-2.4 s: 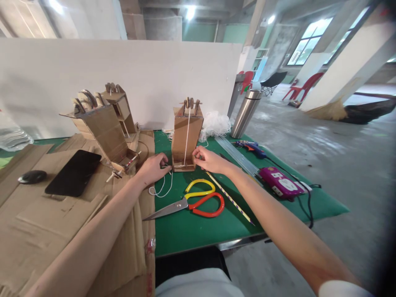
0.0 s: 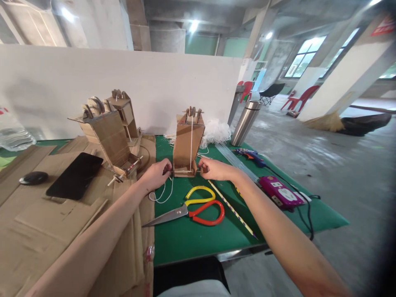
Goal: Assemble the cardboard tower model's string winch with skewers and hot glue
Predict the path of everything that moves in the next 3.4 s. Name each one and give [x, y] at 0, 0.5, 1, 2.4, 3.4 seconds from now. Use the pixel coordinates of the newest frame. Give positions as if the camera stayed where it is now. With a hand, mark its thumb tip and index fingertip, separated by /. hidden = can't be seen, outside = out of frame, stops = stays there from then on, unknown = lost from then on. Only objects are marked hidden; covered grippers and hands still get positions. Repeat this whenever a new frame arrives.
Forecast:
small round cardboard disc: [203, 169] [202, 169] [208, 165] [195, 185] [199, 197]
blue hot glue gun: [250, 154] [250, 154] [250, 154] [263, 140] [234, 195]
left hand: [169, 172]/[171, 171] [168, 173]/[170, 172] [167, 172]/[169, 170] [197, 189]/[198, 182] [200, 207]/[203, 194]
right hand: [205, 176]/[199, 169] [202, 176]/[199, 169] [208, 170]/[205, 163] [263, 149]/[263, 150] [241, 209]/[242, 213]

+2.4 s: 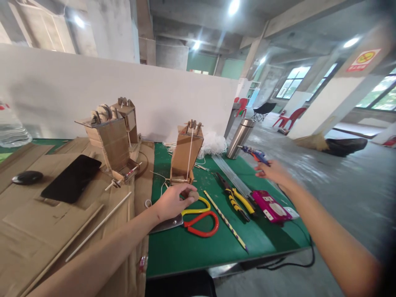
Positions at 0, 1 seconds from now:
small round cardboard disc: [193, 195] [197, 207]
blue hot glue gun: [257, 156] [231, 206]
left hand: [194, 199]/[196, 192] [197, 217]/[200, 203]
right hand: [257, 164]/[257, 165] [236, 220]/[237, 225]

